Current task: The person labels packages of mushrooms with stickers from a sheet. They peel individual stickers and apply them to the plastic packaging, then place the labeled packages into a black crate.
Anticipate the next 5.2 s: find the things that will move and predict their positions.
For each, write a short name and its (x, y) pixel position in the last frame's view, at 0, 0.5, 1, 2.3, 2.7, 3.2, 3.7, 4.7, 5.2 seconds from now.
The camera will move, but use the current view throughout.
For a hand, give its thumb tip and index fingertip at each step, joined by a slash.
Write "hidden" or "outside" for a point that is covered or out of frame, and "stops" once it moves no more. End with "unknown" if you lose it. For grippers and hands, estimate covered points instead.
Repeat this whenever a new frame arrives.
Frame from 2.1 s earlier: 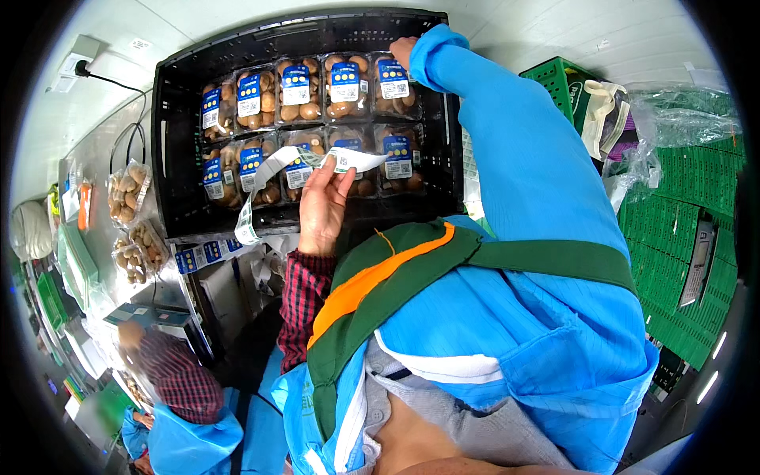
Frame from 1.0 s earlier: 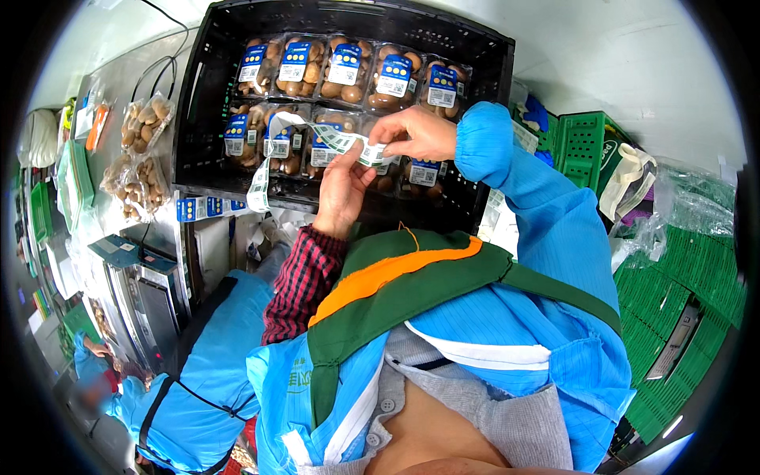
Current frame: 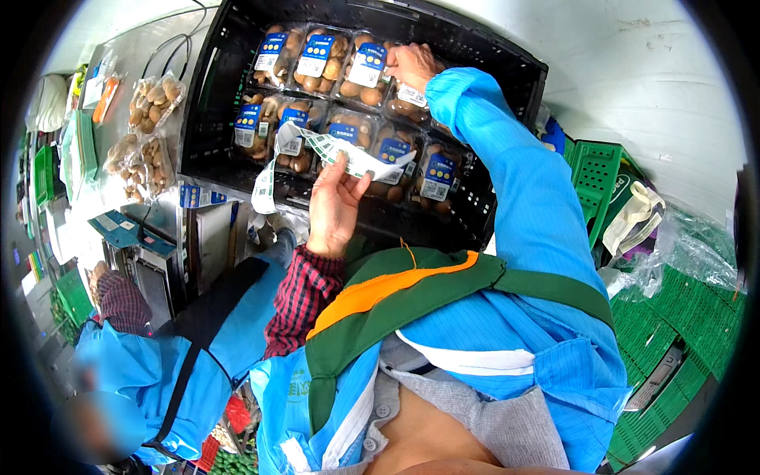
long white label strip: (321, 144) (313, 136) (304, 142) (284, 153) (300, 166) (301, 167) (220, 243) (581, 209) (617, 238)
sheet of green stickers: hidden hidden hidden hidden hidden hidden (519, 184) (519, 184) (493, 155)
left hand: (338, 158)/(345, 154) (334, 146)/(339, 141) (326, 151)/(326, 143) (274, 141)/(280, 139) (288, 140)/(292, 140) (296, 139)/(303, 138) (177, 267)/(208, 274) (641, 184)/(643, 185) unknown
right hand: (391, 69)/(394, 64) (366, 153)/(358, 146) (349, 68)/(347, 65) (302, 81)/(299, 79) (300, 54)/(298, 48) (276, 58)/(275, 54) (205, 194)/(200, 220) (540, 219)/(537, 217) (495, 204)/(493, 210)

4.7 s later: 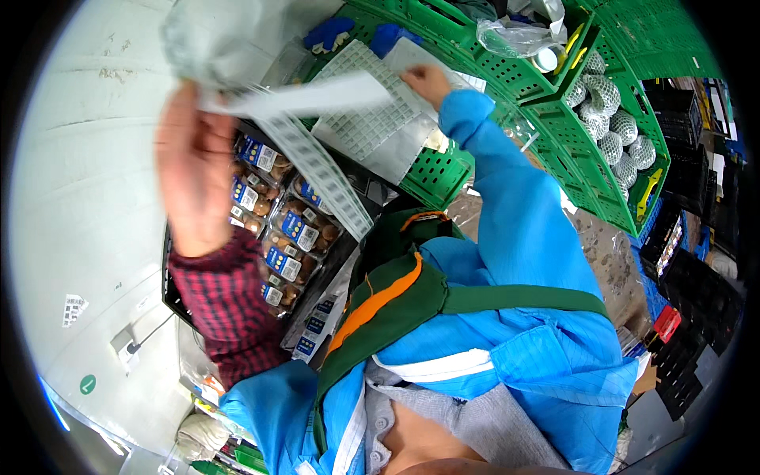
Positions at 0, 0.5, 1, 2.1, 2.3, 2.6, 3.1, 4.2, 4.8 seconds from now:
long white label strip: (273, 119) (291, 65) outside (399, 209) (399, 209) (399, 209) hidden hidden hidden
sheet of green stickers: (362, 101) (350, 98) (415, 41) (336, 130) (300, 179) (266, 256) (257, 290) (302, 282) (309, 285)
right hand: (400, 75)/(405, 73) (404, 104)/(415, 104) (454, 53)/(458, 48) (464, 39)/(437, 15) (400, 55)/(366, 32) (284, 145)/(263, 116) (228, 230)/(212, 208) (244, 250)/(239, 249) (246, 141)/(245, 125)

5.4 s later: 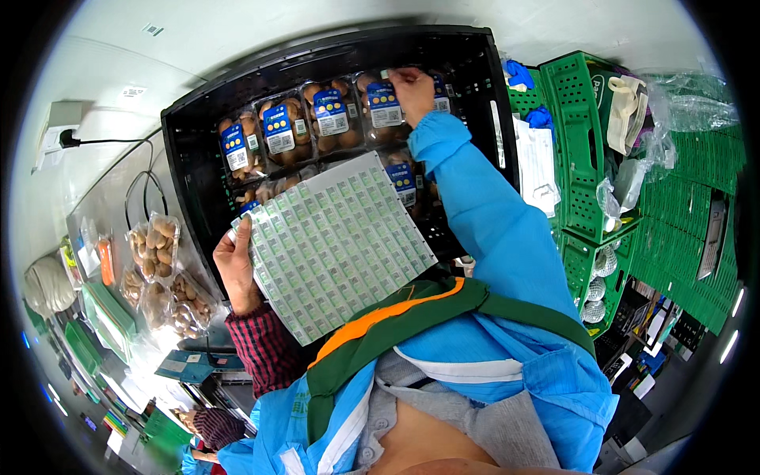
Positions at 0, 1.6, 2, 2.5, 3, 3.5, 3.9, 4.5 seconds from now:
sheet of green stickers: (338, 246) (331, 249) (321, 252) (283, 273) (283, 274) (295, 276) (280, 285) (277, 282)
left hand: (246, 221)/(255, 225) (247, 224)/(257, 227) (235, 236)/(244, 238) (201, 284)/(209, 282) (208, 275)/(217, 277) (221, 256)/(230, 262) (207, 283)/(215, 284) (198, 297)/(204, 295)
right hand: (390, 72)/(395, 72) (325, 108)/(327, 105) (328, 85)/(338, 77) (273, 102)/(279, 105) (278, 104)/(285, 98) (239, 237)/(236, 231) (232, 134)/(236, 123) (254, 108)/(261, 100)

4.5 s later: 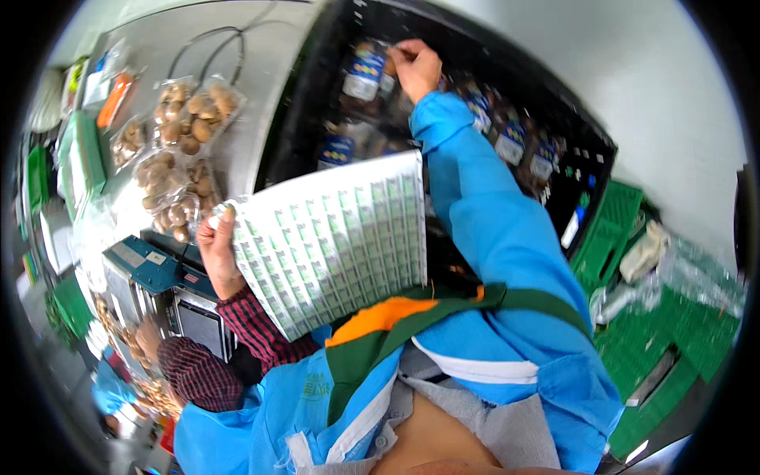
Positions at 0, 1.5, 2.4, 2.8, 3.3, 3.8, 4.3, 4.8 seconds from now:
sheet of green stickers: (332, 241) (367, 235) (331, 225) (303, 216) (302, 219) (321, 224) (348, 229) (337, 251)
left hand: (225, 211)/(233, 212) (290, 155)/(302, 161) (226, 161)/(239, 165) (190, 174)/(203, 171) (185, 195)/(194, 193) (208, 190)/(220, 191) (237, 196)/(258, 198) (232, 186)/(251, 196)
right hand: (394, 52)/(402, 49) (492, 152)/(490, 143) (523, 201)/(535, 195) (511, 201)/(524, 198) (458, 178)/(454, 179) (428, 169)/(432, 174) (438, 139)/(436, 130) (294, 182)/(289, 172)

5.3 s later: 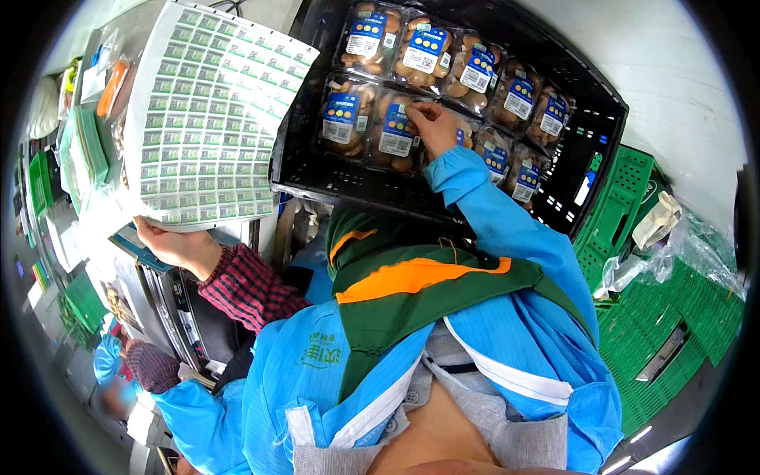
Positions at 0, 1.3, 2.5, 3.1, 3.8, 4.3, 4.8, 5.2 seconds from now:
sheet of green stickers: (211, 119) (324, 176) (378, 175) (341, 188) (342, 180) (387, 197) (577, 197) (572, 211)
left hand: (138, 220)/(141, 196) (253, 191)/(233, 177) (316, 176)/(303, 155) (276, 237)/(266, 220) (278, 228)/(271, 212) (318, 231)/(308, 205) (382, 204)/(379, 184) (285, 235)/(288, 221)
right hand: (407, 108)/(409, 107) (373, 63)/(363, 33) (307, 160)/(301, 158) (332, 53)/(339, 53) (333, 48)/(338, 41) (486, 194)/(466, 151) (591, 225)/(585, 226) (617, 143)/(616, 133)

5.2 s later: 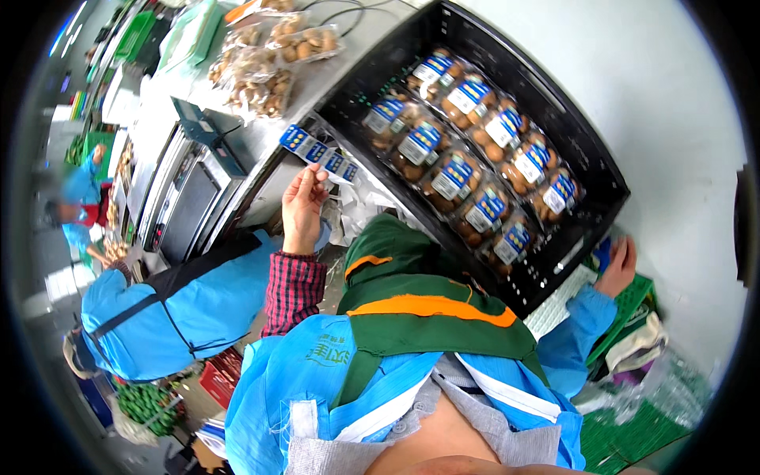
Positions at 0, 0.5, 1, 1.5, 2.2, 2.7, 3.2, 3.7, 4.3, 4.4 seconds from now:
clear mushroom pack: (308, 45) (306, 46) (316, 57) (470, 76) (452, 56) (450, 73) stops
clear mushroom pack: (253, 69) (253, 69) (253, 66) (291, 53) (445, 109) (486, 105) (488, 111) (491, 116) (494, 122) (494, 122)
left hand: (308, 173)/(317, 166) (249, 107)/(246, 110) (257, 76)/(247, 76) (271, 94)/(279, 83) (415, 133)/(418, 123) (415, 80)/(426, 89) (460, 107)/(454, 106) (289, 84)/(280, 82) (242, 116)/(242, 114) (243, 113)/(245, 109)
right hand: (621, 248)/(624, 241) (325, 42)/(326, 27) (321, 56)/(334, 47) (480, 75)/(475, 79) (476, 110)/(474, 99) (498, 106)/(504, 101) (491, 110)/(500, 119) (365, 16)/(367, 20) (287, 17)/(298, 18) (293, 5)/(306, 5)

